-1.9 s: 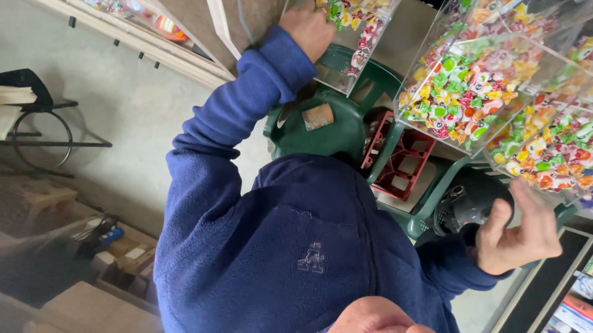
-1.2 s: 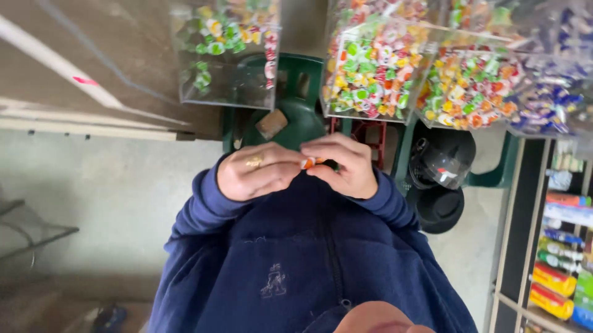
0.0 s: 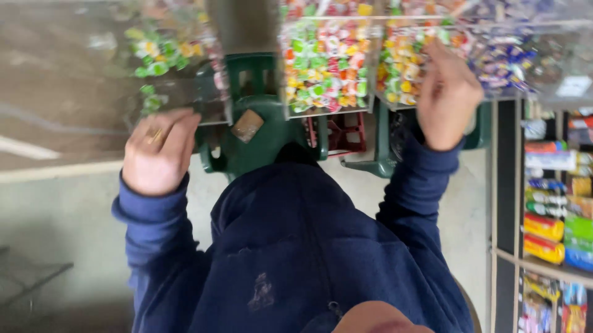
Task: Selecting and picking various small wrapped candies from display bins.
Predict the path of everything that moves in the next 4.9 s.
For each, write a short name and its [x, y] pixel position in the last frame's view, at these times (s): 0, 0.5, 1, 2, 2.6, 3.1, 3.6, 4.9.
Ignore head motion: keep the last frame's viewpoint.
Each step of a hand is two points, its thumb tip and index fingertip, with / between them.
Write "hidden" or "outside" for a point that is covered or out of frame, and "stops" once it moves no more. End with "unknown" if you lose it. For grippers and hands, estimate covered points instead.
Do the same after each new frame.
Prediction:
green wrapped candy: hidden hidden hidden [172, 75] hidden hidden [233, 186] hidden
left hand: [188, 127]/[193, 119] [172, 78]/[168, 83] [164, 120]/[165, 116] [251, 179]/[256, 171] [163, 102]/[165, 83] [162, 65]/[166, 60] [245, 184]/[244, 171] [166, 76]/[170, 70]
right hand: [437, 64]/[433, 44] [392, 136]/[394, 121] [348, 154]/[351, 148] [448, 64]/[450, 57] [420, 91]/[415, 75] [362, 161]/[362, 154] [257, 173]/[257, 165] [298, 109]/[292, 95]

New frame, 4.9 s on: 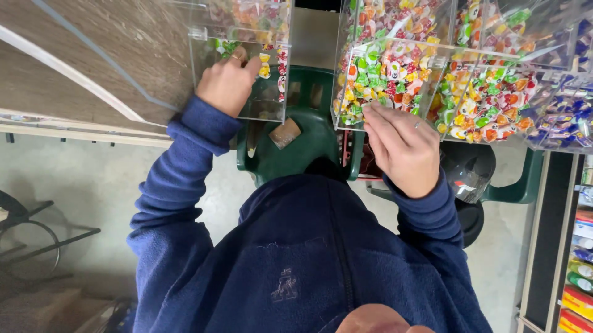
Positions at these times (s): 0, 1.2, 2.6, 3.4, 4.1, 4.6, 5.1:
yellow wrapped candy: hidden [254, 95] [392, 72] hidden hidden hidden hidden
green wrapped candy: hidden [219, 92] [252, 117] hidden hidden hidden hidden
green wrapped candy: hidden [239, 71] [239, 71] [350, 132] [375, 157] [398, 154] hidden
left hand: [243, 74]/[249, 68] [239, 89]/[233, 82] [273, 108]/[269, 104] [342, 148]/[356, 141] [361, 160]/[373, 152] [354, 173]/[368, 156] [246, 94]/[251, 85]
right hand: [368, 124]/[368, 110] [250, 106]/[256, 88] [397, 100]/[392, 78] [498, 113]/[503, 110] [389, 178]/[404, 158] [414, 159]/[419, 158] [507, 98]/[503, 95]

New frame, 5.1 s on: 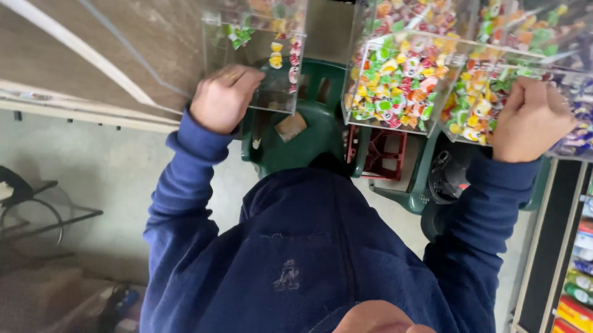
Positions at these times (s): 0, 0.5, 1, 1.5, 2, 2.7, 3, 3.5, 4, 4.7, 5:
yellow wrapped candy: [276, 56] [298, 107] [321, 160] [471, 128] [404, 139] hidden hidden hidden hidden hidden hidden
green wrapped candy: hidden hidden hidden hidden hidden hidden hidden hidden [258, 79] [399, 89] [386, 52]
red and white wrapped candy: hidden hidden hidden hidden hidden hidden hidden hidden hidden [265, 72] [255, 64]
left hand: [254, 85]/[258, 76] [273, 76]/[280, 61] [321, 167]/[328, 154] [335, 158]/[338, 141] [411, 152]/[418, 124] [311, 146]/[316, 134] [246, 76]/[247, 56] [255, 58]/[263, 25] [250, 76]/[259, 71] [311, 125]/[309, 106] [258, 71]/[253, 61]
right hand: [519, 98]/[515, 95] [514, 120]/[513, 108] [338, 174]/[345, 153] [475, 137]/[483, 137] [415, 156]/[419, 150] [528, 103]/[522, 95] [517, 102]/[507, 86] [519, 143]/[517, 133] [387, 160]/[392, 153] [402, 104]/[406, 101] [395, 83]/[387, 60]

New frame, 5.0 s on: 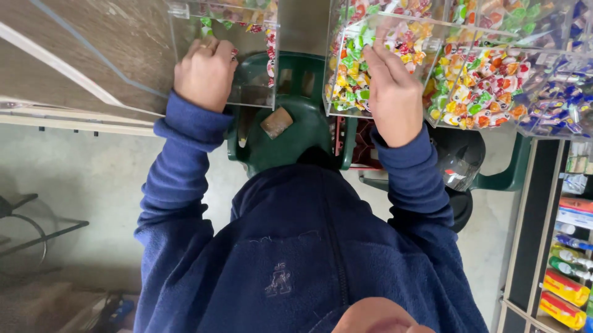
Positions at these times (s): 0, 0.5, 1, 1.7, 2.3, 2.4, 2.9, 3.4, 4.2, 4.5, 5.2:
red and white wrapped candy: [233, 55] [267, 109] [310, 177] [398, 42] hidden hidden hidden hidden hidden hidden hidden
green wrapped candy: [206, 29] [206, 29] [206, 29] [206, 29] [246, 77] [254, 85] [293, 132] [418, 74] hidden hidden hidden
left hand: [236, 62]/[230, 52] [221, 55]/[222, 43] [317, 186]/[314, 161] [219, 56]/[216, 50] [228, 50]/[230, 36] [224, 51]/[226, 36] [280, 142]/[274, 123] [292, 157]/[284, 120] [265, 54]/[269, 16] [256, 69]/[256, 42] [247, 71]/[246, 62]
right hand: [377, 72]/[369, 48] [370, 86]/[370, 73] [327, 187]/[318, 177] [395, 74]/[393, 57] [398, 120]/[393, 104] [393, 130]/[389, 116] [330, 155]/[322, 145] [414, 90]/[421, 87] [400, 88]/[397, 75] [395, 101]/[393, 98] [372, 119]/[370, 113]

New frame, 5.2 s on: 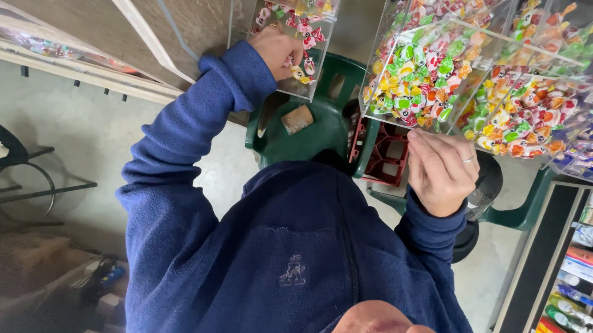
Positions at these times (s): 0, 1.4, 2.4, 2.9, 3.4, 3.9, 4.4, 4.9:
yellow wrapped candy: hidden [292, 49] [361, 154] hidden hidden hidden hidden hidden
yellow wrapped candy: [300, 74] [300, 74] [300, 74] [300, 74] [300, 74] [300, 74] [304, 75] [312, 67]
left hand: [292, 71]/[293, 63] [288, 50]/[283, 50] [338, 159]/[358, 140] [313, 122]/[318, 97] [276, 92]/[286, 77] [302, 65]/[307, 60] [295, 77]/[298, 63] [302, 72]/[302, 61]
right hand: [413, 137]/[413, 131] [455, 81]/[456, 82] [358, 156]/[366, 147] [462, 107]/[467, 98] [458, 98]/[462, 68] [431, 154]/[425, 143] [389, 162]/[390, 153] [383, 163]/[383, 157]

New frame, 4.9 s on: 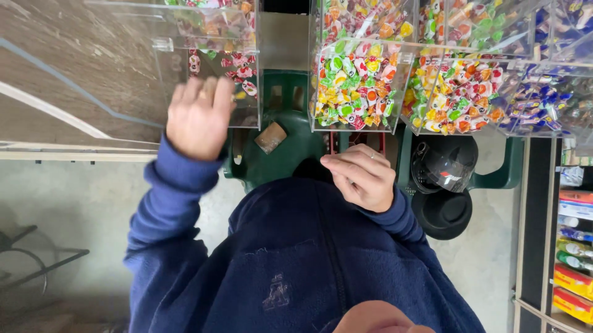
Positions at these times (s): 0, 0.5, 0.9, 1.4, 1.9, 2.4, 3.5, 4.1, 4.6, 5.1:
yellow wrapped candy: [238, 94] [307, 174] hidden hidden hidden hidden hidden hidden hidden hidden
red and white wrapped candy: [194, 62] [194, 62] [194, 62] [194, 62] [194, 62] [194, 62] [194, 62] hidden hidden [303, 161]
left hand: [232, 101]/[226, 92] [302, 180]/[301, 166] [289, 181]/[286, 167] [258, 167]/[255, 160] [217, 90]/[217, 85] [209, 89]/[208, 77] [210, 143]/[211, 133] [190, 67]/[187, 58] [213, 120]/[210, 103] [281, 193]/[281, 180]
right hand: [332, 163]/[327, 158] [315, 182]/[313, 175] [473, 88]/[480, 88] [465, 107]/[465, 100] [379, 166]/[383, 159] [343, 177]/[347, 170] [369, 80]/[361, 80] [346, 130]/[344, 121] [323, 155]/[324, 155] [317, 169]/[317, 165]

